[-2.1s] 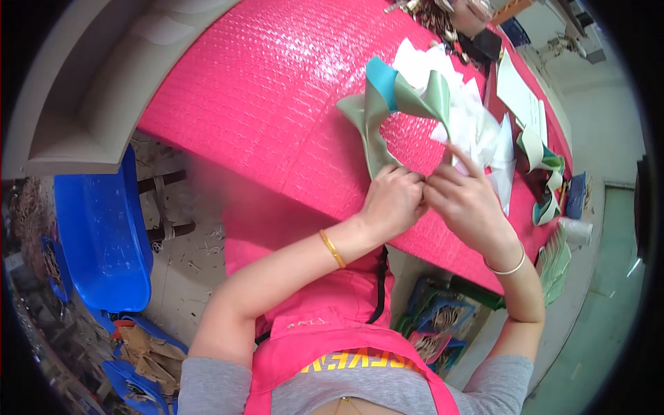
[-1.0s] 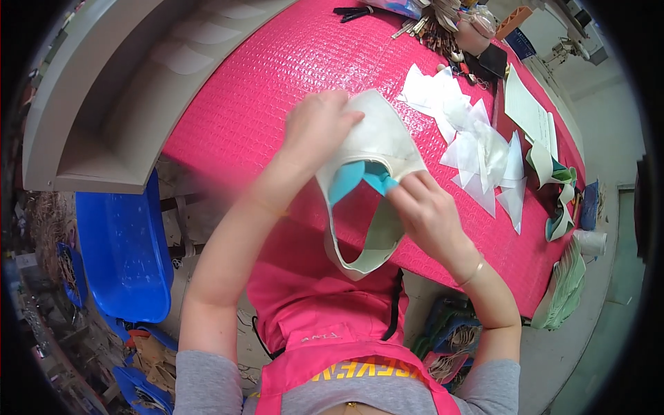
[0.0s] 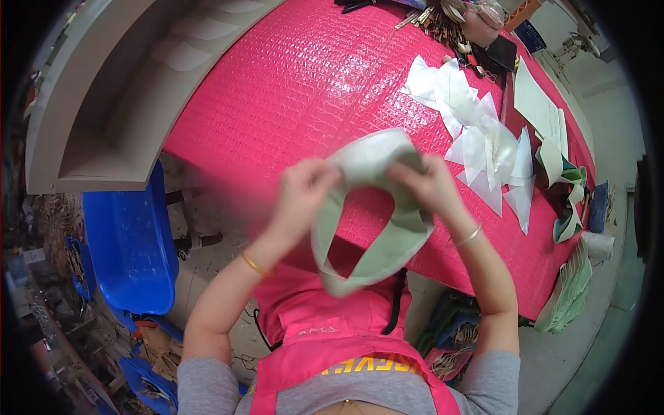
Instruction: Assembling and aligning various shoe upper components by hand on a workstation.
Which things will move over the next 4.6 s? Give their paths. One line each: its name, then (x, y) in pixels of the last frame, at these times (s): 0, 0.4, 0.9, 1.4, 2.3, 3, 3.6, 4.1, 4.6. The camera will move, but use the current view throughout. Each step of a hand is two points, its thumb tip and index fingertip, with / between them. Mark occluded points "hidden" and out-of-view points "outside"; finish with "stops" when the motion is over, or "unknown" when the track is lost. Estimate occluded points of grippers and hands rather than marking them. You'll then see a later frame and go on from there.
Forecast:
mint green shoe upper: (373, 166) (379, 156) (367, 205) (383, 237) (390, 236) (419, 178) (408, 242) (406, 250) (408, 253)
left hand: (331, 184)/(335, 174) (350, 274)/(334, 271) (368, 237)/(366, 221) (367, 229)/(367, 199) (378, 200)/(391, 175) (397, 198)/(400, 180) (390, 244)/(398, 219) (391, 240)/(399, 211) (401, 220)/(407, 197)
right hand: (391, 174)/(390, 171) (398, 137)/(397, 134) (378, 192)/(376, 178) (370, 169)/(368, 156) (396, 162)/(399, 149) (429, 174)/(421, 155) (423, 209)/(419, 190) (405, 192)/(408, 177) (414, 179)/(414, 165)

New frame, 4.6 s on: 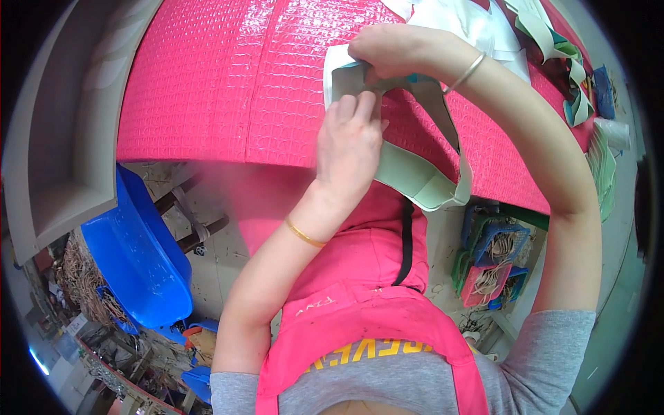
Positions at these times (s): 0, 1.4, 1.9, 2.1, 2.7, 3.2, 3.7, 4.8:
mint green shoe upper: (399, 166) (439, 100) (377, 159) (367, 156) (356, 90) (411, 106) (429, 125) (413, 128)
left hand: (376, 128)/(373, 99) (402, 101)/(399, 84) (432, 86)/(431, 82) (435, 98)/(441, 88) (369, 146)/(366, 113) (377, 127)/(376, 100) (380, 123)/(383, 96) (388, 132)/(400, 103)
right hand: (375, 78)/(371, 63) (433, 90)/(444, 75) (435, 148)/(425, 125) (430, 133)/(419, 107) (389, 95)/(394, 86) (387, 81)/(402, 78) (405, 95)/(406, 72) (437, 156)/(429, 110)

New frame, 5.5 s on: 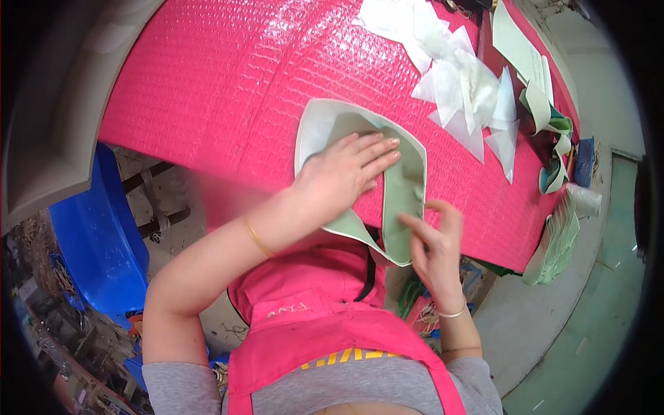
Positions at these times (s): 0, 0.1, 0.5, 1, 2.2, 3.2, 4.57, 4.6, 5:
mint green shoe upper: (399, 182) (403, 164) (364, 144) (383, 124) (322, 127) (316, 142) (346, 60) (336, 61) (290, 71)
left hand: (372, 182)/(397, 153) (374, 184)/(396, 152) (352, 135)/(364, 100) (390, 267)/(377, 267) (315, 188)/(314, 162) (254, 202)/(269, 186) (340, 101)/(347, 69) (332, 81)/(337, 48) (253, 79)/(269, 69)
right hand: (414, 242)/(395, 210) (404, 227)/(393, 193) (374, 191)/(377, 145) (403, 131)/(386, 98) (344, 185)/(336, 177) (313, 223)/(294, 175) (505, 161)/(498, 113) (506, 190)/(503, 133) (277, 137)/(290, 141)

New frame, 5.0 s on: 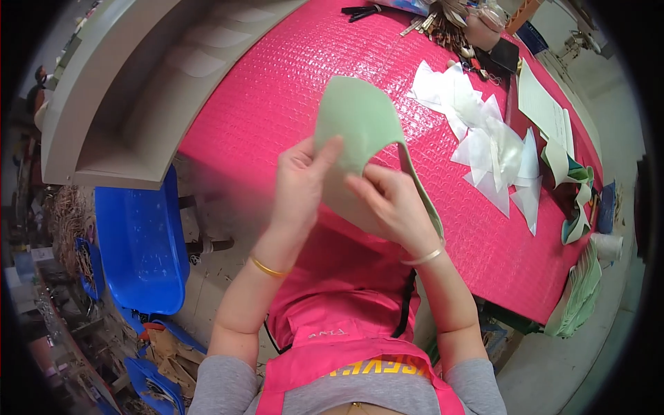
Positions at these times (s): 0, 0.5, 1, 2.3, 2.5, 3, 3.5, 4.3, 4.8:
mint green shoe upper: (361, 135) (369, 132) (421, 156) (381, 201) (372, 167) (384, 188) (367, 225) (388, 184) (361, 198)
left hand: (336, 137)/(346, 131) (359, 107)/(364, 111) (372, 121)/(365, 112) (354, 166)/(376, 172) (368, 184)/(379, 180) (363, 186)/(375, 184) (348, 178)/(375, 191) (336, 207)/(343, 186) (315, 220)/(334, 208)
right hand: (348, 183)/(354, 188) (362, 243)/(372, 245) (447, 173)/(434, 164) (416, 179)/(421, 162) (382, 218)/(402, 215) (414, 148)/(417, 153) (355, 202)/(391, 98) (467, 142)/(467, 136) (406, 233)/(388, 217)

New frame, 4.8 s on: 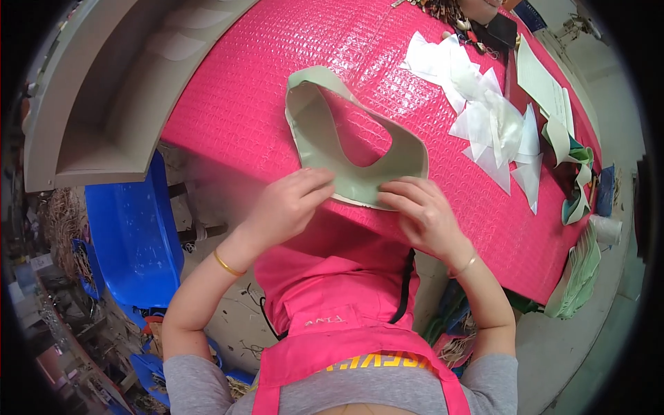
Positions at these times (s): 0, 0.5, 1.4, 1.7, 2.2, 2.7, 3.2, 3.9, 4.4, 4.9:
mint green shoe upper: (358, 176) (335, 150) (342, 148) (343, 149) (353, 170) (338, 133) (361, 182) (351, 165) (597, 247) (560, 268)
left hand: (310, 201)/(329, 187) (332, 193)/(344, 178) (342, 196)/(347, 166) (350, 192)/(352, 179) (326, 196)/(332, 187) (301, 156)/(316, 118) (314, 191)/(334, 165) (286, 85)/(301, 55) (485, 263)/(520, 249) (475, 261)/(503, 249)
right hand: (407, 213)/(388, 196) (361, 210)/(368, 203) (372, 178)/(375, 177) (366, 193)/(368, 184) (378, 207)/(373, 198) (318, 214)/(324, 153) (403, 229)/(394, 202) (293, 229)/(299, 177) (579, 251)/(585, 239) (570, 165)/(574, 157)

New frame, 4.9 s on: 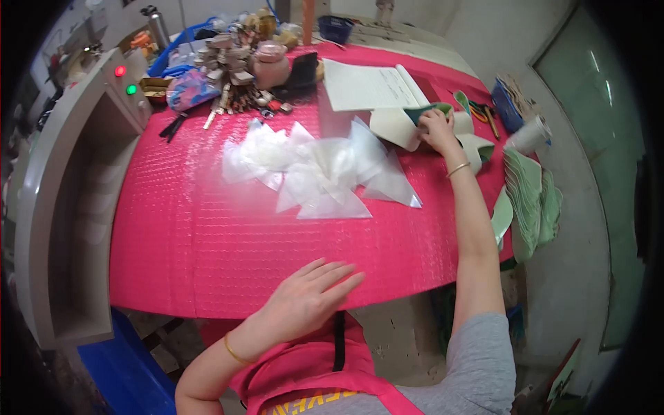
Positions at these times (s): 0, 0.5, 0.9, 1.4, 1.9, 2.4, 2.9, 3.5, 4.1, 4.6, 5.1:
cream shoe upper with teal lining: (405, 124) (267, 308) (237, 250) (213, 235) stops
bunch of translucent white sheets: (316, 169) (316, 169) (316, 169) (302, 170) (305, 175) (312, 171) (333, 147) (311, 160) (310, 161) (313, 155) (341, 149)
left hand: (339, 302)/(358, 277) (253, 278)/(266, 265) (178, 254)/(182, 241) (171, 233)/(163, 209) (279, 169)/(268, 136) (284, 169)/(290, 148) (320, 119)/(320, 122) (297, 154)/(294, 154) (301, 154)/(298, 154) (307, 141)/(302, 145) (319, 140)/(314, 145)
right hand: (426, 128)/(424, 118) (339, 288)/(333, 224) (267, 293)/(245, 232) (305, 152)/(306, 153) (295, 156)/(296, 156) (343, 146)/(343, 131) (344, 81)/(333, 77) (313, 153)/(312, 153) (318, 137)/(321, 138) (314, 139)/(320, 136) (381, 89)/(382, 91)

